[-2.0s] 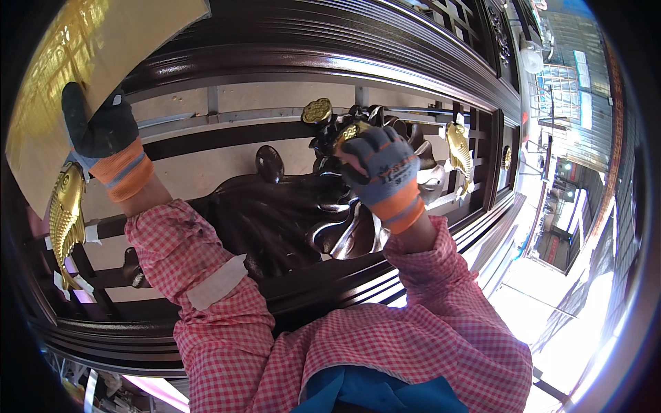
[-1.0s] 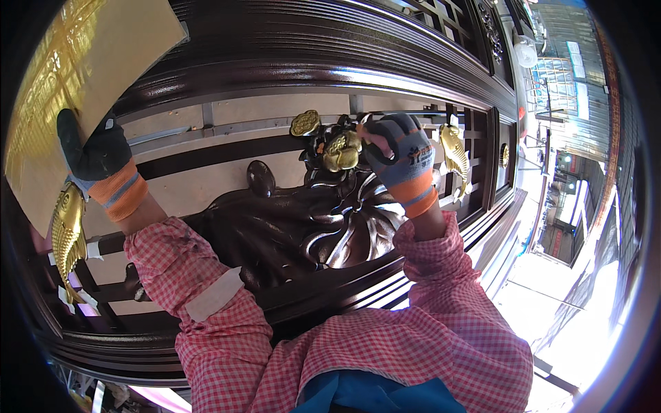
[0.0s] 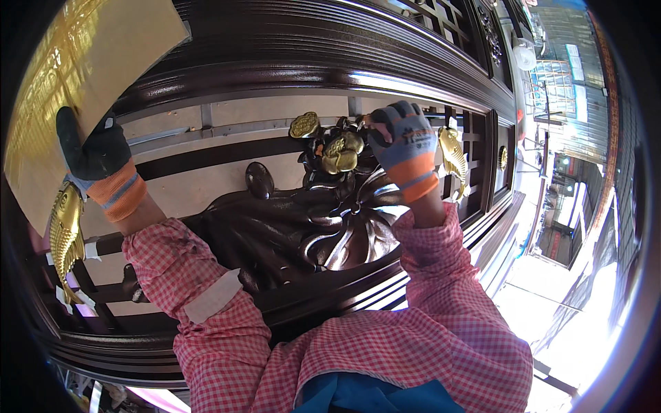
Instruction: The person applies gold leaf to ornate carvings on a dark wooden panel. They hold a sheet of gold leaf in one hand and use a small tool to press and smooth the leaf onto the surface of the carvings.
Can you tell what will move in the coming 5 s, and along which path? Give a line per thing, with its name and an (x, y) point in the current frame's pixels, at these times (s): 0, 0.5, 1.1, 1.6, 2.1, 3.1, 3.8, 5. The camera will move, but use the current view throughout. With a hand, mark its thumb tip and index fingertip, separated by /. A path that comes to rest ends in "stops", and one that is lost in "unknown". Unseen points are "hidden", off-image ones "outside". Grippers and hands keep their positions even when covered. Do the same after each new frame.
small pink sponge applicator: (373, 125) (370, 122) (376, 124) (371, 149) (334, 134) (323, 154) (325, 151) (318, 180)
left hand: (86, 120)/(74, 110) (89, 116)/(69, 112) (77, 128)/(71, 115) (98, 116)/(71, 109) (91, 120)/(72, 110) (99, 112)/(73, 107) (97, 113)/(72, 103) (103, 101)/(86, 94)
right hand: (369, 132)/(373, 119) (367, 128)/(370, 116) (370, 134)/(378, 114) (363, 155)/(368, 139) (333, 139)/(338, 125) (317, 162)/(321, 146) (320, 164)/(322, 148) (322, 187)/(319, 166)

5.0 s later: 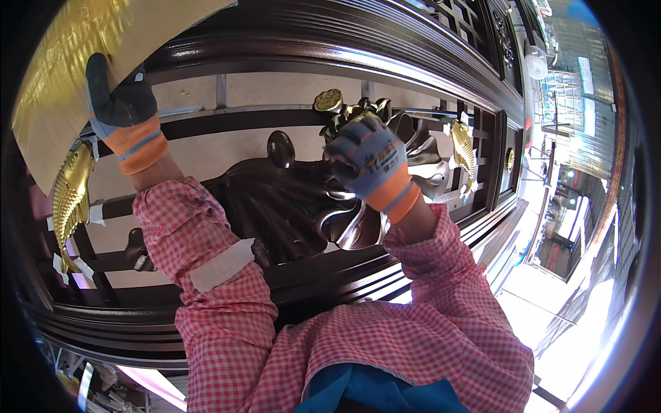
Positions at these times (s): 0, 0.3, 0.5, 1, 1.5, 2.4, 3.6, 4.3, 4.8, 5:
gold-coated cardboard sheet: (89, 33) (81, 34) (77, 51) (38, 140) (46, 241) (214, 235) (241, 232) (86, 192) (85, 173) (85, 169)
small pink sponge applicator: (334, 158) (340, 145) hidden hidden hidden (470, 237) (363, 276) (443, 146) (392, 113) (387, 120)
left hand: (125, 62)/(108, 55) (111, 65)/(105, 58) (110, 89)/(107, 77) (96, 190)/(62, 194) (117, 304)/(89, 303) (242, 313)/(234, 308) (264, 309)/(259, 302) (149, 237)/(122, 229) (153, 219)/(118, 223) (144, 230)/(114, 222)
right hand: (338, 165)/(336, 144) (341, 157)/(340, 137) (350, 162)/(348, 144) (342, 162)/(339, 147) (345, 150)/(343, 133) (459, 251)/(479, 227) (365, 281)/(371, 270) (448, 158)/(451, 138) (386, 120)/(393, 107) (386, 130)/(391, 116)

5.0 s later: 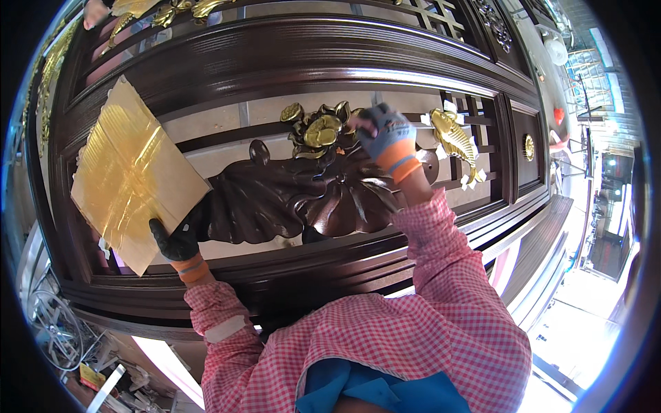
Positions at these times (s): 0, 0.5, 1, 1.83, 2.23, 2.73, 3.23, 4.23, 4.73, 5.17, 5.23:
small pink sponge applicator: (358, 122) (353, 128) (361, 135) (351, 130) (367, 107) (349, 118) (353, 120) (344, 113) (320, 114) (312, 114) (320, 114)
left hand: (175, 220)/(154, 216) (177, 217)/(154, 213) (176, 221)/(155, 212) (178, 218)/(157, 213) (176, 219)/(159, 210) (185, 218)/(160, 212) stops
right hand: (357, 130)/(363, 118) (351, 134)/(355, 127) (357, 141)/(361, 127) (360, 131)/(358, 118) (365, 117)/(364, 104) (348, 115)/(350, 103) (350, 122)/(352, 112) (337, 118)/(340, 106) (320, 119)/(323, 108) stops

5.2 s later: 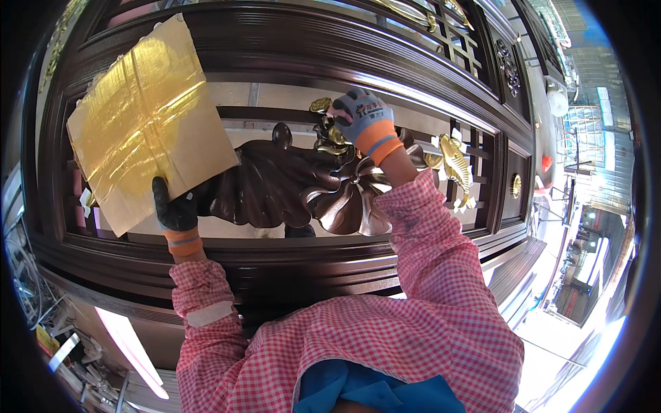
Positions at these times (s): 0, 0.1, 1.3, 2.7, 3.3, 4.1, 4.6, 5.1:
small pink sponge applicator: (337, 113) (345, 114) (326, 126) (365, 148) (360, 127) (357, 119) (344, 129) (346, 129)
left hand: (187, 188)/(161, 174) (187, 188)/(161, 174) (187, 186)/(162, 173) (175, 185)/(159, 169) (173, 185)/(159, 171) (186, 185)/(161, 173) stops
right hand: (342, 116)/(345, 106) (344, 116)/(348, 107) (323, 137)/(328, 123) (355, 152)/(359, 138) (356, 134)/(359, 123) (361, 129)/(358, 120) (350, 131)/(352, 123) (351, 133)/(352, 123)

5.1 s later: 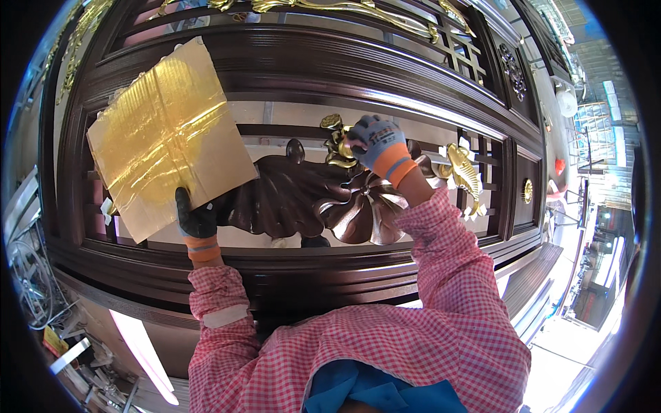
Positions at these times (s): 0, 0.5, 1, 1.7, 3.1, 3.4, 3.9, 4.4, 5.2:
gold-coated cardboard sheet: (169, 138) (168, 141) (166, 139) (163, 139) (165, 138) (164, 139) (166, 139) (161, 144) (81, 265)
small pink sponge applicator: (354, 142) (370, 151) (380, 137) (389, 130) (353, 174) (350, 168) (349, 167) (393, 141) (360, 164)
left hand: (200, 198)/(180, 184) (199, 199)/(180, 185) (191, 195)/(180, 182) (185, 196)/(177, 182) (186, 194)/(176, 181) (191, 195)/(177, 182) (175, 193)/(179, 178) (170, 196)/(175, 179) (125, 289)/(112, 281)
right hand: (360, 146)/(360, 136) (366, 153)/(372, 142) (373, 139)/(382, 131) (381, 130)/(390, 124) (353, 172)/(361, 158) (349, 172)/(356, 161) (349, 170)/(357, 161) (386, 149)/(393, 139) (367, 170)/(371, 160)

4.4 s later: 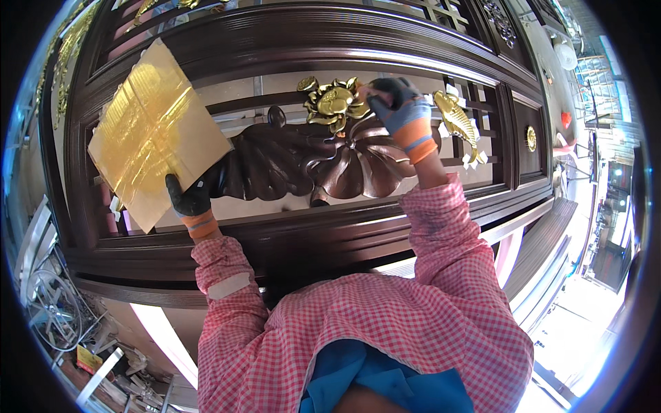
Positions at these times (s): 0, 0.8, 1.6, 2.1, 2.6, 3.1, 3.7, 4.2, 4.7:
gold-coated cardboard sheet: (155, 136) (96, 263) (131, 325) (128, 312) (291, 217) (322, 243) (215, 246) (185, 231) (156, 226)
small pink sponge applicator: (371, 94) (345, 123) (313, 130) (455, 298) (470, 292) (446, 301) (289, 277) (224, 271) (186, 251)
left hand: (169, 181)/(173, 166) (139, 278)/(126, 272) (169, 345)/(162, 324) (178, 334)/(162, 314) (298, 285)/(278, 278) (299, 304)/(310, 293) (239, 311)/(244, 304) (220, 299)/(217, 288) (190, 285)/(177, 273)
right hand: (364, 102)/(371, 92) (351, 127)/(355, 118) (312, 129)/(325, 121) (455, 302)/(446, 293) (471, 298)/(469, 288) (451, 308)/(456, 296) (298, 290)/(292, 277) (236, 274)/(227, 260) (193, 259)/(193, 244)

